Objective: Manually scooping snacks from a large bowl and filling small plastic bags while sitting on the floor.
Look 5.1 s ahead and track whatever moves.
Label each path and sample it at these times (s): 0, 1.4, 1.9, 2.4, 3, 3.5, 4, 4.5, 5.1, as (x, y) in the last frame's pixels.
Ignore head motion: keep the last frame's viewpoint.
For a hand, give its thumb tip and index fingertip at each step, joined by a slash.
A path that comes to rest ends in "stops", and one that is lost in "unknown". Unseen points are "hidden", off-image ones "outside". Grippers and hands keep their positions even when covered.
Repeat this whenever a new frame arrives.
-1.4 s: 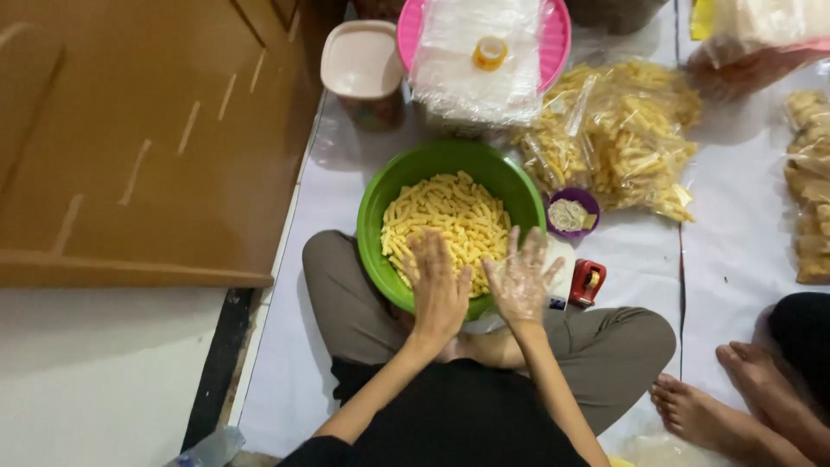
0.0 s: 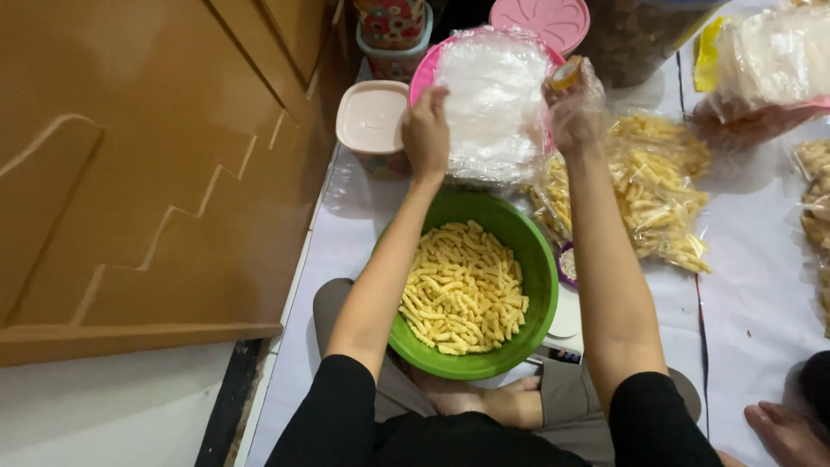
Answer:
small yellow tape roll: (565, 75) (500, 144) stops
small clear plastic bag: (490, 104) (483, 291) (503, 339) (487, 330) (500, 338) (510, 300) (499, 316) (490, 259) (520, 282)
left hand: (446, 95)/(448, 91) (426, 282)/(423, 271) (430, 282)/(423, 227) (494, 308)/(490, 291) (504, 304)/(504, 304) (506, 311)/(492, 298) (472, 275)/(472, 269) (514, 322)/(529, 318) (544, 371)/(546, 356)
right hand: (585, 63)/(567, 57) (539, 294)/(536, 310) (530, 327)/(539, 329) (531, 287)/(535, 263) (521, 306)/(527, 295) (509, 311)/(517, 310) (485, 358)/(491, 345) (529, 284)/(536, 252) (565, 293)/(530, 260)

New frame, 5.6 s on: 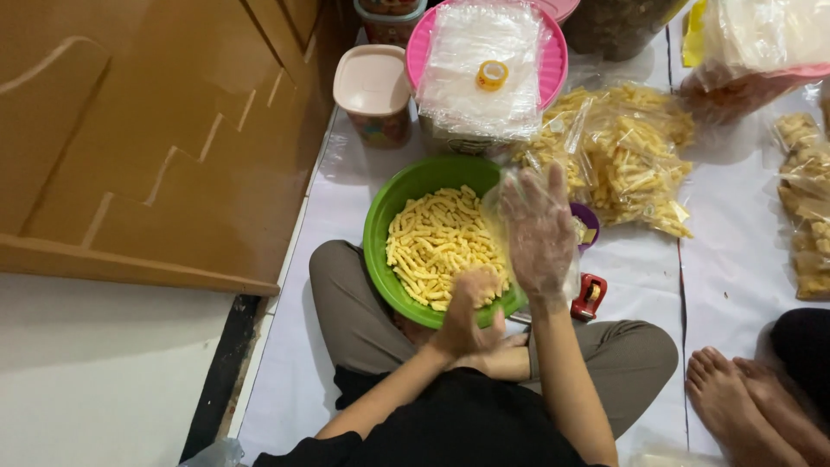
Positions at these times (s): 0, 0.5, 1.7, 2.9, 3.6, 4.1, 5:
small clear plastic bag: (529, 231) (431, 230) (430, 233) (443, 219) (414, 220) (418, 220) (460, 220)
handful of yellow snack sticks: hidden hidden (489, 199) (425, 232) (403, 236) (405, 236) (442, 236)
left hand: (508, 305)/(501, 282) (386, 187)/(395, 197) (373, 211)/(410, 216) (402, 206)/(429, 210) (377, 216)/(405, 212) (380, 218)/(408, 214) (414, 217)/(439, 220)
right hand: (554, 206)/(547, 160) (461, 237)/(445, 226) (490, 214)/(487, 201) (470, 254)/(481, 251) (452, 254)/(457, 245) (476, 219)/(473, 207) (492, 221)/(486, 207)

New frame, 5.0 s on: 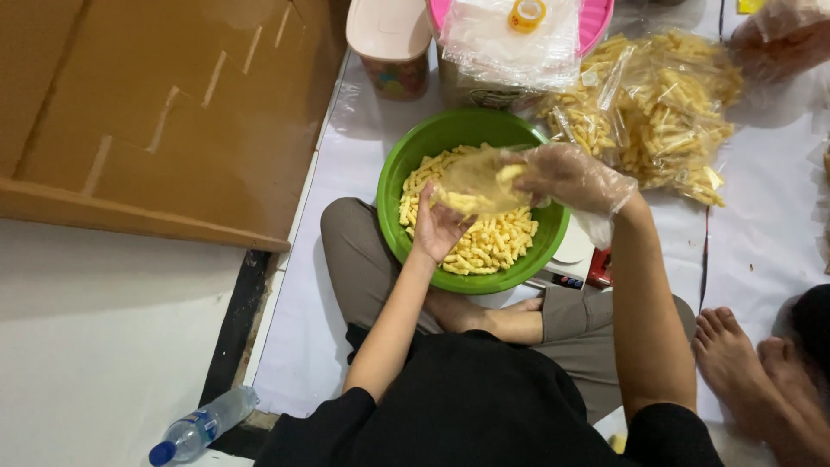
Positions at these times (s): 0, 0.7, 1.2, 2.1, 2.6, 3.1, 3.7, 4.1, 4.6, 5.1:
small clear plastic bag: (477, 185) (494, 195) (459, 181) (423, 193) (430, 201) (431, 188) (459, 184) (474, 200) (478, 203) (477, 212)
handful of yellow snack sticks: hidden hidden hidden hidden hidden hidden (504, 162) (534, 177) (512, 225) hidden
left hand: (429, 180)/(455, 185) (445, 194)/(473, 185) (430, 190)/(436, 184) (405, 212)/(417, 194) (410, 213)/(420, 205) (412, 203)/(423, 190) (435, 199)/(446, 193) (453, 218)/(458, 192) (452, 214)/(457, 195) (451, 222)/(462, 198)
right hand: (516, 186)/(510, 171) (505, 143)/(495, 160) (605, 146)/(527, 113) (505, 217)/(511, 205) (469, 167)/(469, 164) (476, 163)/(488, 160) (511, 176)/(508, 161) (524, 192)/(515, 182) (535, 253)/(520, 233) (510, 218)/(519, 206)

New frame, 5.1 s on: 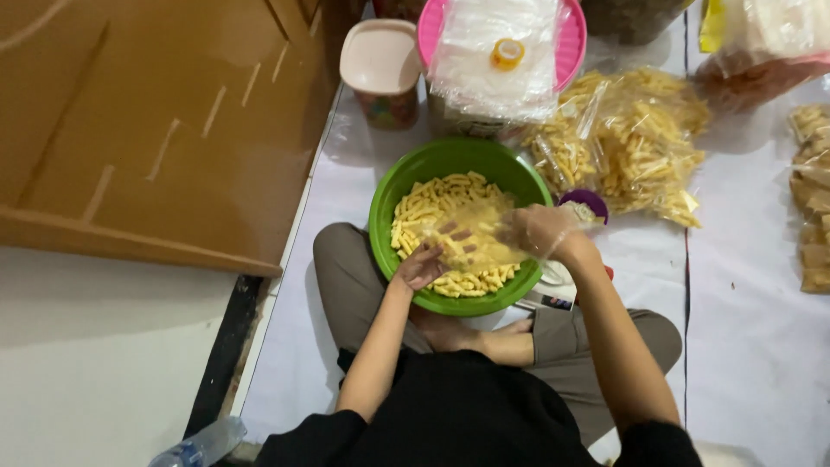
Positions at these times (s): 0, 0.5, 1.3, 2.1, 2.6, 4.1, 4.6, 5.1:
small clear plastic bag: (469, 236) (470, 239) (423, 206) (417, 209) (422, 209) (464, 225) (456, 218) (424, 204)
left hand: (445, 245)/(454, 222) (445, 243)/(447, 232) (405, 221)/(417, 220) (402, 223)/(414, 217) (405, 220)/(418, 219) (438, 235)/(442, 230) (429, 225)/(436, 225) (407, 217)/(420, 210)
right hand: (501, 241)/(509, 229) (486, 233)/(470, 210) (492, 235)/(491, 233) (438, 241)/(441, 228) (449, 236)/(448, 234) (456, 219)/(473, 228) (491, 187)/(471, 168) (490, 216)/(490, 216)

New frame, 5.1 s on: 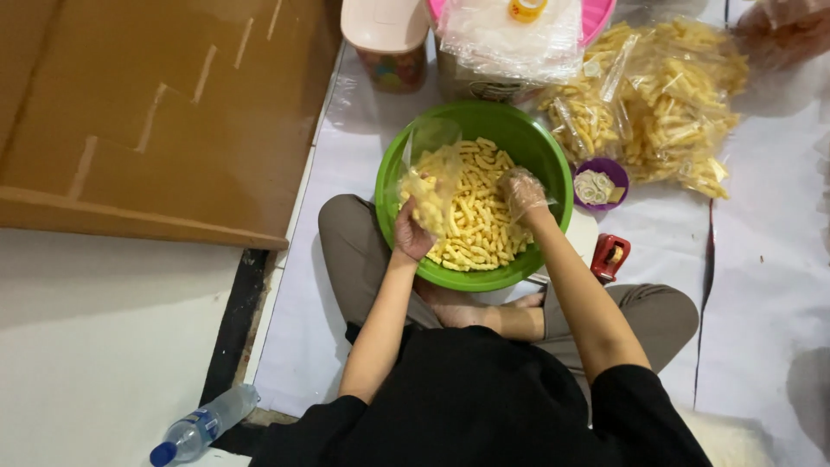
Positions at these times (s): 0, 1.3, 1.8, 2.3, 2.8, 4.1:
small clear plastic bag: (429, 175) (441, 185) (458, 186) (463, 192) (454, 183) (426, 177)
handful of yellow snack sticks: hidden hidden (489, 162) (433, 183) (433, 179) hidden
left hand: (411, 190)/(426, 182) (421, 199)/(432, 197) (428, 200)/(435, 199) (432, 196)/(436, 196) (425, 199)/(433, 196) (410, 201)/(420, 192)
right hand: (500, 186)/(501, 185) (475, 216)/(478, 204) (510, 163)/(517, 173) (462, 182)/(445, 175) (495, 153)/(480, 153) (474, 197)/(470, 195)

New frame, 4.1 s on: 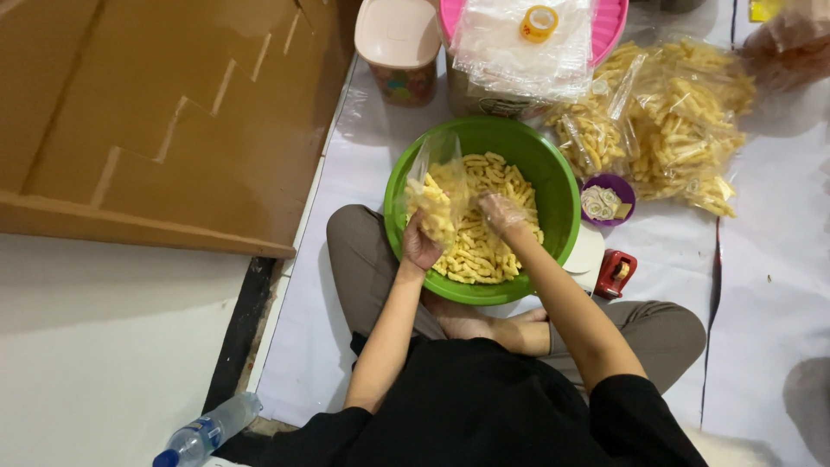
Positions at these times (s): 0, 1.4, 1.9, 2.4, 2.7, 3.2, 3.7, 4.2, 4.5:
small clear plastic bag: (436, 188) (471, 208) (431, 187) (431, 188) (441, 188) (462, 198) (468, 209) (474, 192) (488, 178)
handful of yellow snack sticks: hidden hidden hidden hidden hidden (482, 178) (445, 205) hidden hidden
left hand: (420, 211)/(430, 203) (441, 209)/(452, 202) (410, 203)/(427, 195) (407, 207)/(425, 198) (411, 207)/(430, 202) (429, 202)/(437, 211) (441, 211)/(448, 208) (440, 206)/(448, 202) (459, 197)/(466, 191)
right hand: (482, 209)/(478, 208) (469, 222)/(461, 218) (489, 211)/(485, 207) (476, 193)/(482, 188) (479, 200)/(490, 190) (499, 191)/(505, 193) (453, 193)/(448, 189) (609, 156)/(566, 161) (499, 204)/(518, 169)

